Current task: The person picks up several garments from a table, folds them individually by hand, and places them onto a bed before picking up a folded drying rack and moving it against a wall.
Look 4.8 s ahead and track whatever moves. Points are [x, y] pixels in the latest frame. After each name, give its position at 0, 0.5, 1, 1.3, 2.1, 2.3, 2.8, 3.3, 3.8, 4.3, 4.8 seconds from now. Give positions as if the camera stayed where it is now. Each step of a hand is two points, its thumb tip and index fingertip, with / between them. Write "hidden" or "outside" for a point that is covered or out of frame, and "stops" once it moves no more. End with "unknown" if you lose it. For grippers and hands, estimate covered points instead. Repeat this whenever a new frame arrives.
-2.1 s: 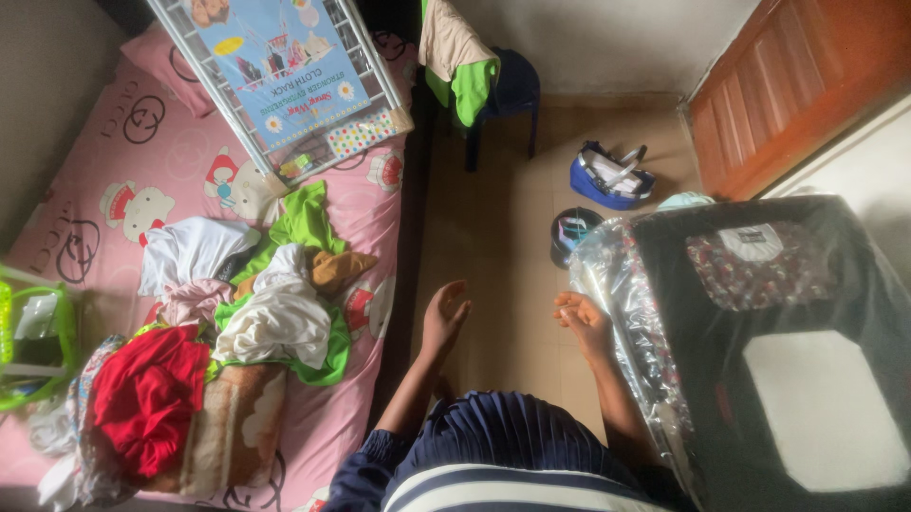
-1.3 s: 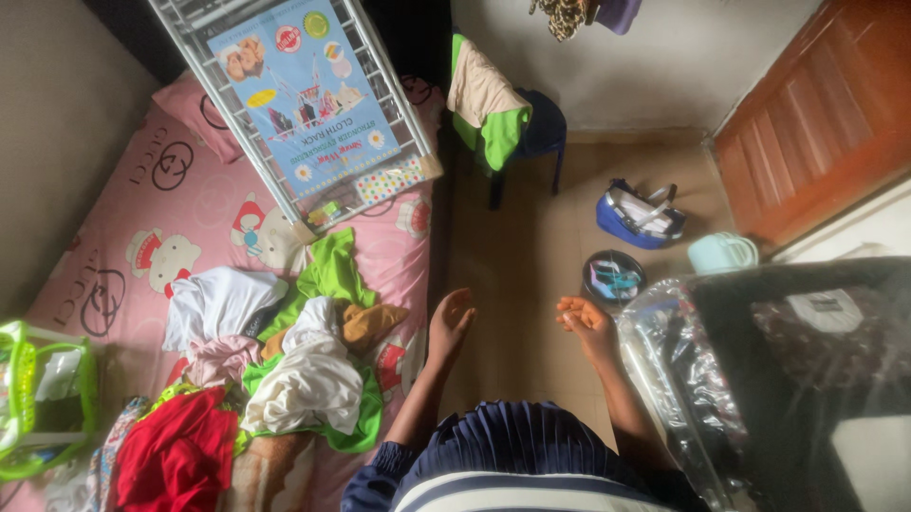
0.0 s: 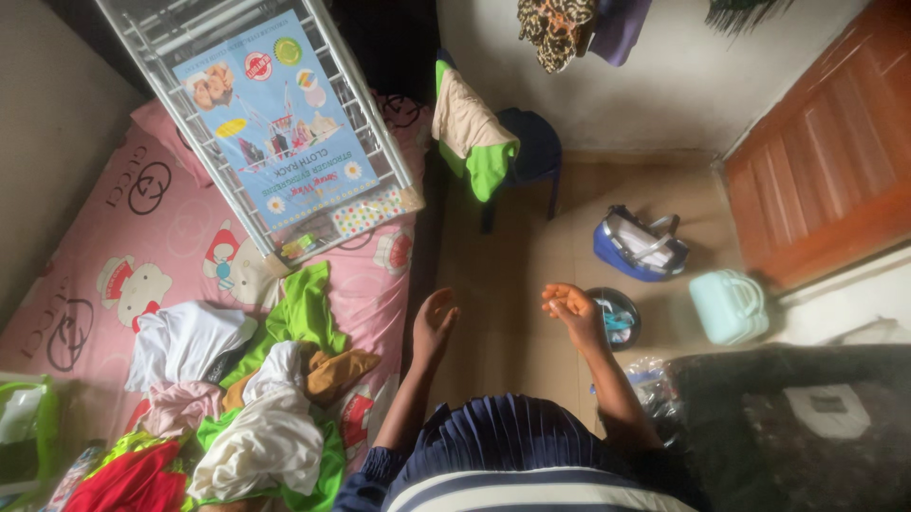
left hand: [456, 310]/[447, 290] [479, 288]/[469, 271] [480, 278]/[472, 263] [468, 253]/[462, 239] [433, 212]/[428, 199] [427, 209]/[422, 197] [411, 202]/[405, 192] [416, 168]/[410, 161] [425, 154]/[417, 149] [418, 148]/[408, 144] [415, 148]/[403, 143]
right hand: [553, 302]/[549, 288] [573, 279]/[568, 267] [574, 275]/[569, 264] [558, 251]/[554, 240] [515, 207]/[512, 198] [507, 202]/[505, 193] [497, 181]/[494, 172] [501, 146]/[497, 142] [506, 128]/[502, 125] [499, 112]/[496, 109] [483, 97]/[484, 76]

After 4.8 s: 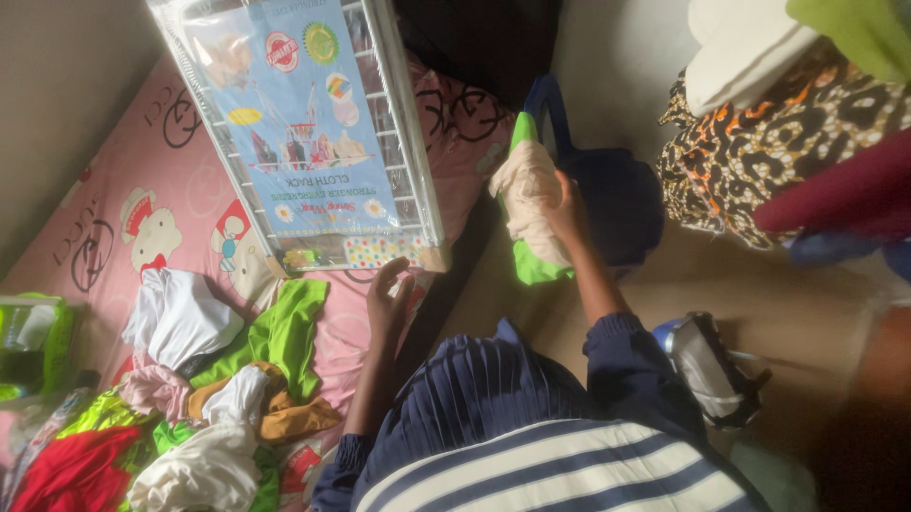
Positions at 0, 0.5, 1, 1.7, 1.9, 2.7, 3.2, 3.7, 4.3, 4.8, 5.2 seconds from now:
beige garment: [528, 195] [531, 199] [532, 201] [534, 186] [539, 177] [454, 234] [422, 260] [387, 306] [355, 346] [366, 337] [379, 327]
left hand: [411, 278]/[402, 259] [408, 279]/[399, 261] [400, 281]/[393, 263] [411, 276]/[405, 255] [418, 275]/[413, 253] [462, 308]/[427, 242] [390, 313]/[372, 289] [361, 337]/[340, 309] [335, 366]/[314, 345] [353, 353]/[315, 333] [374, 335]/[336, 319]
right hand: [544, 200]/[558, 171] [539, 221]/[552, 208] [552, 203]/[565, 195] [571, 176]/[575, 180] [576, 165]/[588, 155] [478, 247]/[479, 204] [448, 254]/[453, 232] [404, 296]/[404, 277] [366, 360]/[358, 326] [390, 372]/[365, 328] [376, 363]/[367, 328]

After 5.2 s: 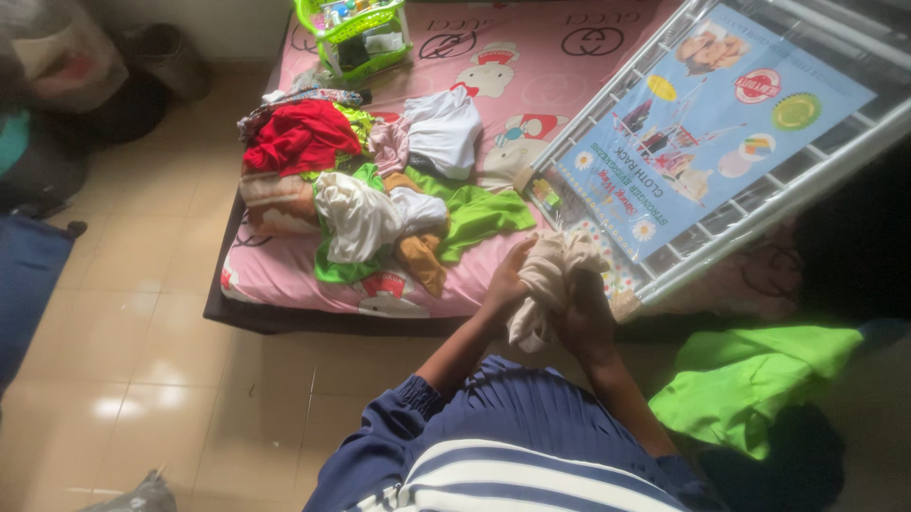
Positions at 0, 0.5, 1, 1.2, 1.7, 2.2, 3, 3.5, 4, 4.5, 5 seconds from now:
beige garment: [552, 280] [547, 299] [526, 303] [514, 301] [504, 272] [477, 255] [390, 202] [386, 195] stops
left hand: [545, 279]/[539, 240] [542, 307]/[529, 261] [517, 319]/[503, 273] [500, 314]/[491, 276] [447, 302]/[445, 277] [400, 279]/[400, 257] [331, 281]/[333, 262] [350, 274]/[353, 257] [394, 264]/[398, 246] [455, 272]/[461, 254] [503, 282]/[510, 264]
right hand: [536, 293]/[562, 272] [541, 313]/[555, 287] [522, 309]/[539, 276] [521, 298]/[532, 269] [513, 253]/[518, 240] [467, 247]/[482, 224] [409, 195]/[412, 178] [421, 240]/[421, 228] [468, 254]/[469, 241] [534, 275]/[535, 262] [593, 302]/[594, 289]

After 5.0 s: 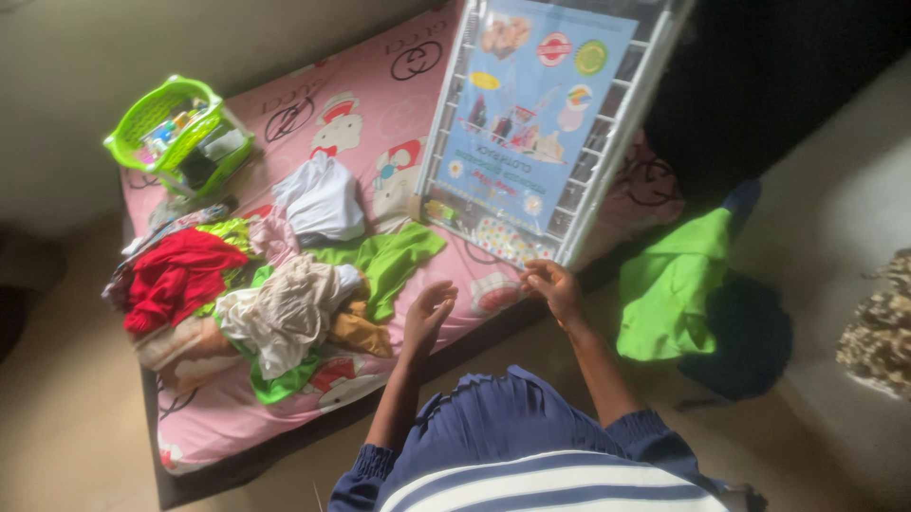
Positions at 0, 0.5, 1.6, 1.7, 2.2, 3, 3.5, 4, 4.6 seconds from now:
left hand: [451, 303]/[449, 284] [499, 295]/[499, 278] [534, 259]/[541, 243] [534, 256]/[542, 240] [534, 241]/[543, 228] [546, 227]/[553, 213] [567, 226]/[573, 211] [576, 240]/[580, 226] [580, 255]/[581, 239]
right hand: [533, 278]/[528, 266] [586, 287]/[582, 274] [646, 290]/[648, 281] [645, 291]/[648, 280] [648, 293]/[652, 284] [674, 275]/[676, 266] [701, 277]/[703, 268] [693, 275]/[720, 250] [705, 271]/[711, 261]

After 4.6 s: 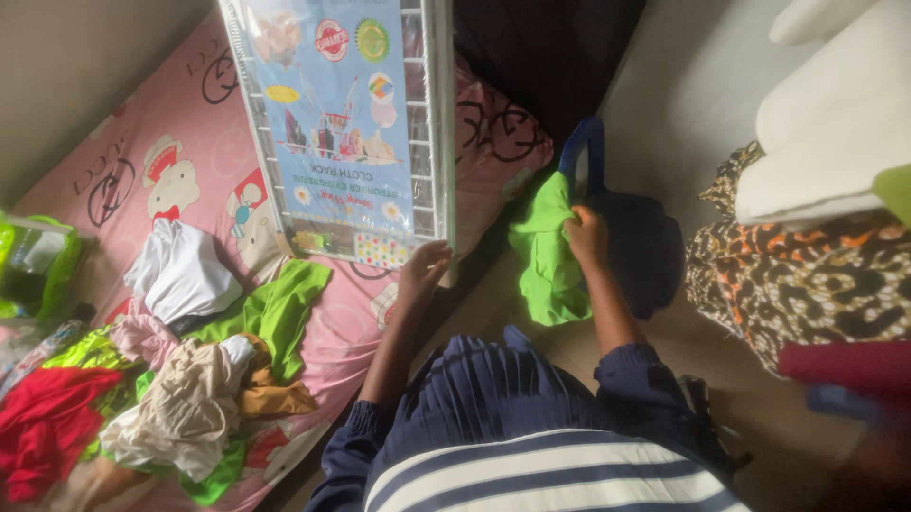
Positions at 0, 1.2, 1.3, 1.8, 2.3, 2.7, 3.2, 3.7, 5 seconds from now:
bright green garment: [549, 252] [440, 290] [435, 302] [368, 335] [327, 361] [315, 381] [270, 435] [244, 477] [179, 447]
left hand: [446, 261]/[443, 243] [445, 298]/[413, 259] [425, 296]/[416, 275] [340, 333]/[341, 317] [305, 358]/[312, 345] [282, 397]/[297, 375] [241, 451]/[254, 429] [219, 502]/[225, 480] [165, 494]/[157, 485]
right hand: [569, 220]/[572, 207] [451, 276]/[434, 261] [443, 278]/[427, 262] [401, 303]/[388, 275] [388, 375]/[348, 329] [342, 350]/[333, 340] [287, 388]/[284, 391] [260, 417]/[245, 416] [192, 386]/[167, 387]

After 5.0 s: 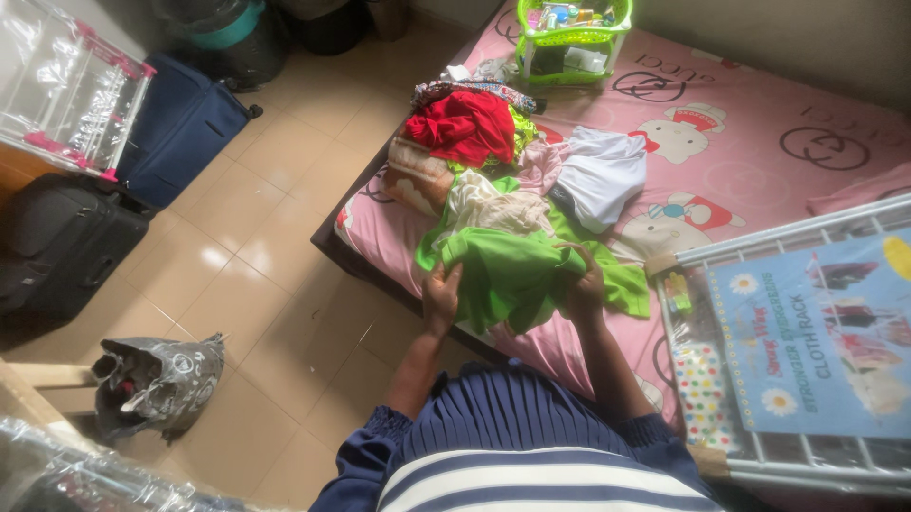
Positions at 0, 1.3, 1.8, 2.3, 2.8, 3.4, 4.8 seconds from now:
bright green garment: [507, 276] [523, 237] [505, 206] [465, 214] stops
left hand: [459, 266]/[463, 254] [466, 234]/[467, 225] [455, 205]/[457, 195] [441, 217]/[440, 205] [435, 217]/[438, 206] [445, 223]/[450, 214] [529, 281]/[537, 270]
right hand: [558, 268]/[557, 249] [574, 216]/[571, 201] [555, 183]/[556, 172] [531, 204]/[534, 190] [514, 228]/[515, 219] [523, 247]/[525, 236] [605, 345]/[611, 333]

